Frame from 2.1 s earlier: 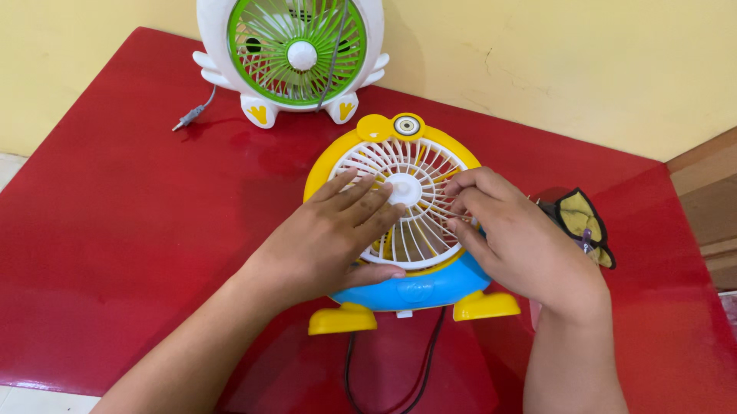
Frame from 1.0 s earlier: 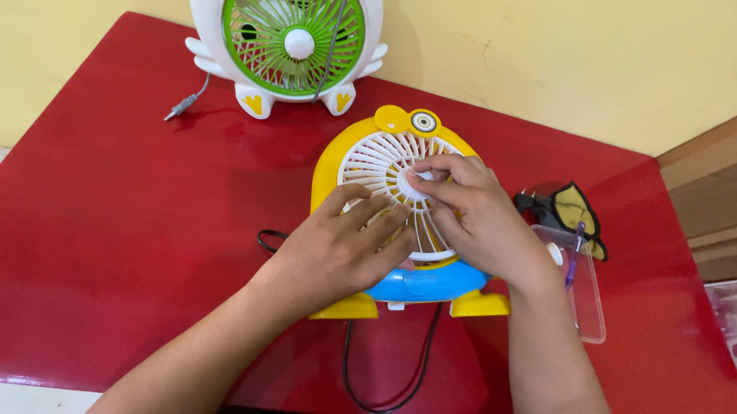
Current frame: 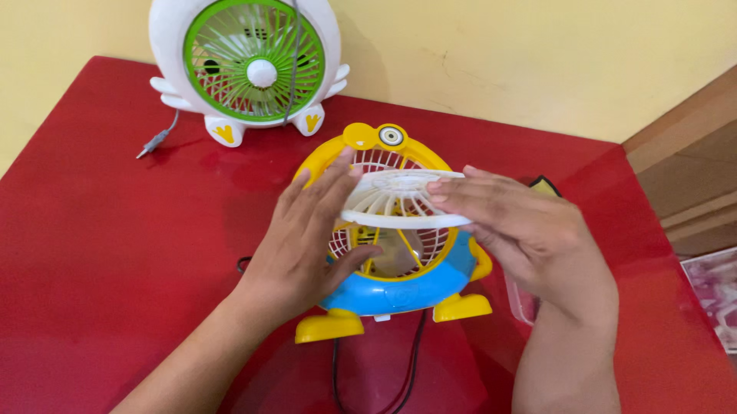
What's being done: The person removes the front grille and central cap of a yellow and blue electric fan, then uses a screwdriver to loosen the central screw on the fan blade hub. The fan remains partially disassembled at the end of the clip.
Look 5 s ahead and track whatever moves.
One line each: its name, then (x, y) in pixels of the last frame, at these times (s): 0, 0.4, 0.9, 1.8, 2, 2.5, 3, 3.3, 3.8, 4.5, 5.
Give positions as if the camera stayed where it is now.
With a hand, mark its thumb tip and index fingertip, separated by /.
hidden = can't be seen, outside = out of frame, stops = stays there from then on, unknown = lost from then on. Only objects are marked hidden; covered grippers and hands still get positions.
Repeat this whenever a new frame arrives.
round white fan grille: (408, 198) (512, 146) (470, 179) (485, 180) stops
red and black screwdriver: hidden (541, 265) (541, 265) (541, 265) (541, 265) (530, 256) (583, 216) (519, 147) (462, 157) (436, 160) (425, 168)
left hand: (371, 253)/(353, 173) (364, 241)/(357, 192) (364, 240)/(363, 199) (380, 229)/(380, 202) (390, 228)/(395, 193) (391, 228)/(400, 197) (392, 229)/(398, 195) (388, 223)/(393, 197) (390, 225)/(392, 202) stops
right hand: (462, 226)/(440, 195) (545, 150)/(549, 132) (478, 201)/(469, 180) (484, 212)/(478, 178) (597, 203)/(596, 172) (528, 267)/(544, 253) (566, 216)/(598, 179) (527, 149)/(597, 67) (484, 136)/(518, 105) (449, 151)/(474, 114) (431, 146)/(457, 124)

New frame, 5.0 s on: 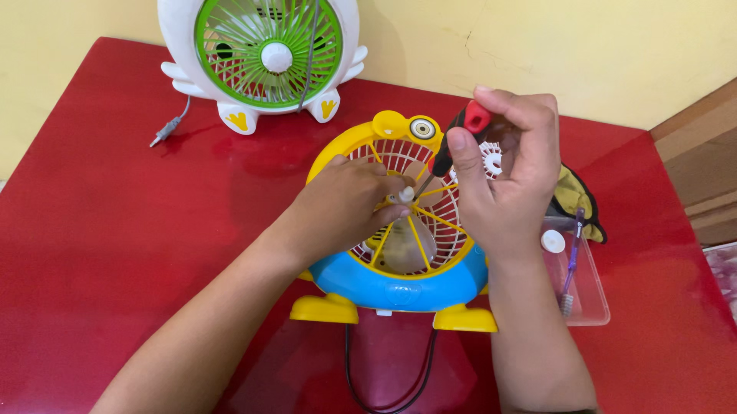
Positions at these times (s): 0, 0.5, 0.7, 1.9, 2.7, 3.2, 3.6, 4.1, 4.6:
red and black screwdriver: (448, 154) (445, 153) (445, 152) (457, 154) (486, 139) (477, 137) (461, 150) (463, 141) (471, 147)
yellow and blue fan: (397, 221) (399, 222) (398, 222) (398, 222) (423, 223) (407, 221) (409, 223) (402, 224) (403, 224)
left hand: (407, 216)/(403, 195) (407, 215)/(403, 195) (407, 216)/(402, 194) (408, 215)/(407, 194) (480, 143)/(516, 104) (486, 148)/(488, 122) (494, 156)/(458, 127) (471, 121)/(487, 116) (487, 141)/(503, 121)
right hand: (453, 131)/(482, 106) (457, 135)/(470, 103) (461, 133)/(465, 99) (435, 140)/(481, 101) (484, 160)/(518, 61) (440, 151)/(432, 132) (437, 147)/(426, 120) (446, 161)/(437, 140) (441, 155)/(433, 133)

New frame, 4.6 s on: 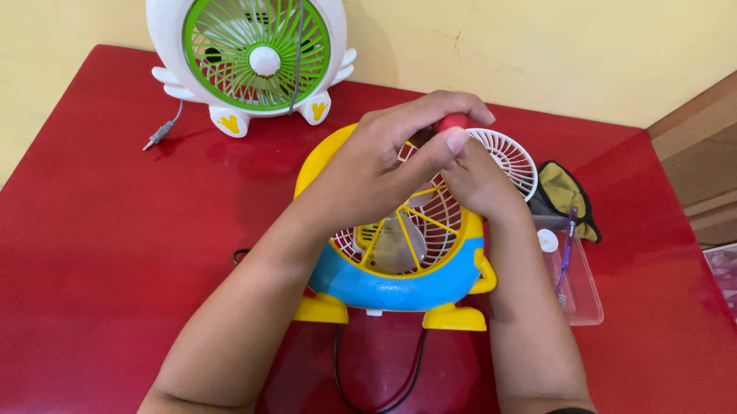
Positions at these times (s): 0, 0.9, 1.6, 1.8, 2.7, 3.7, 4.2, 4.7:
red and black screwdriver: (439, 144) (423, 140) (440, 140) (442, 140) (438, 149) (436, 154) (423, 150) (430, 148)
left hand: (462, 138)/(479, 118) (446, 129)/(455, 114) (460, 142)/(477, 110) (460, 149)/(469, 111) (442, 139)/(480, 104) (463, 161)/(467, 123) (459, 143)/(456, 121) (445, 127)/(469, 105)
right hand: (429, 154)/(421, 132) (435, 155)/(428, 147) (442, 157)/(432, 138) (437, 164)/(426, 142) (430, 154)/(427, 148) (436, 164)/(429, 154) (430, 159)/(432, 155) (430, 167)/(429, 140)

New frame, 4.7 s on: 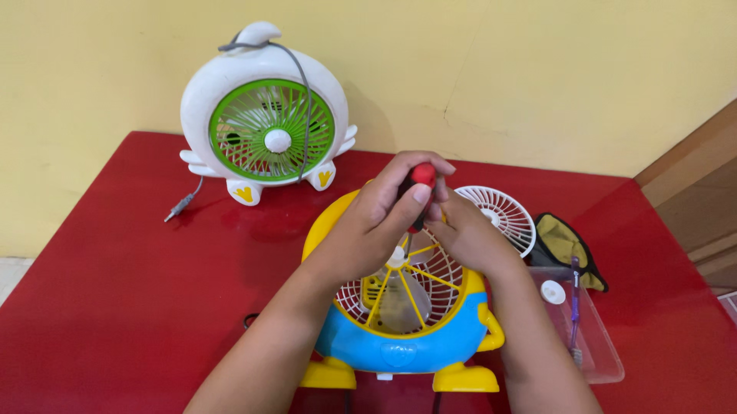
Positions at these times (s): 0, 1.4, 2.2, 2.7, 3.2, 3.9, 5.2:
red and black screwdriver: (417, 209) (424, 208) (402, 202) (415, 203) (413, 205) (410, 212) (422, 220)
left hand: (427, 192)/(448, 172) (446, 217)/(453, 180) (412, 180)/(422, 158) (427, 193)/(430, 163) (438, 202)/(442, 170) (403, 195)/(433, 189) (453, 246)/(435, 138)
right hand: (425, 221)/(422, 197) (419, 218)/(411, 195) (412, 211)/(413, 187) (416, 212)/(418, 179) (416, 217)/(416, 189) (416, 214)/(418, 193) (418, 222)/(413, 211)

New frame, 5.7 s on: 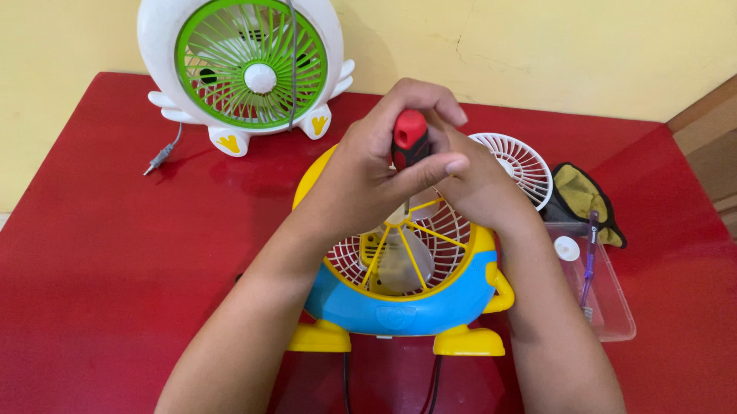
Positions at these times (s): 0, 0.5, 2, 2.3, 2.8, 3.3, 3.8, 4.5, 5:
red and black screwdriver: (409, 159) (413, 154) (405, 146) (409, 146) (421, 149) (413, 146) (407, 144) (428, 145) (427, 147)
left hand: (465, 167)/(446, 123) (418, 134)/(441, 122) (443, 137)/(431, 119) (393, 106)/(433, 122) (439, 133)/(434, 119) (454, 143)/(415, 111) (452, 141)/(429, 111) (450, 139)/(453, 113) (461, 158)/(430, 114)
right hand: (418, 167)/(405, 134) (417, 171)/(421, 147) (430, 178)/(426, 140) (425, 175)/(421, 143) (423, 164)/(424, 138) (419, 169)/(420, 147) (421, 172)/(421, 126) (432, 164)/(424, 150) (424, 167)/(424, 135)

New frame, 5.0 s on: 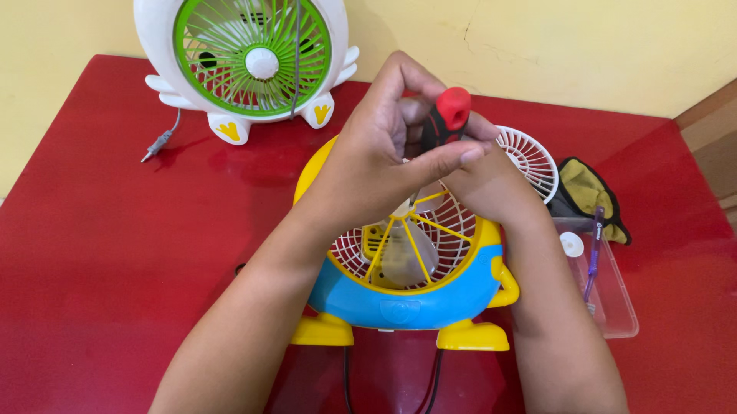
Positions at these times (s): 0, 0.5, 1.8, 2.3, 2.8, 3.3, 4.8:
red and black screwdriver: (438, 138) (435, 137) (420, 136) (436, 136) (471, 152) (471, 148) (466, 133)
left hand: (472, 150)/(442, 105) (444, 117)/(476, 89) (427, 116)/(450, 93) (473, 142)/(445, 85) (494, 170)/(469, 125) (424, 212)/(431, 176) (404, 218)/(410, 193)
right hand: (430, 160)/(430, 127) (435, 161)/(437, 132) (426, 163)/(427, 132) (464, 110)/(459, 84) (451, 146)/(477, 114) (496, 125)/(507, 89) (484, 119)/(509, 64)

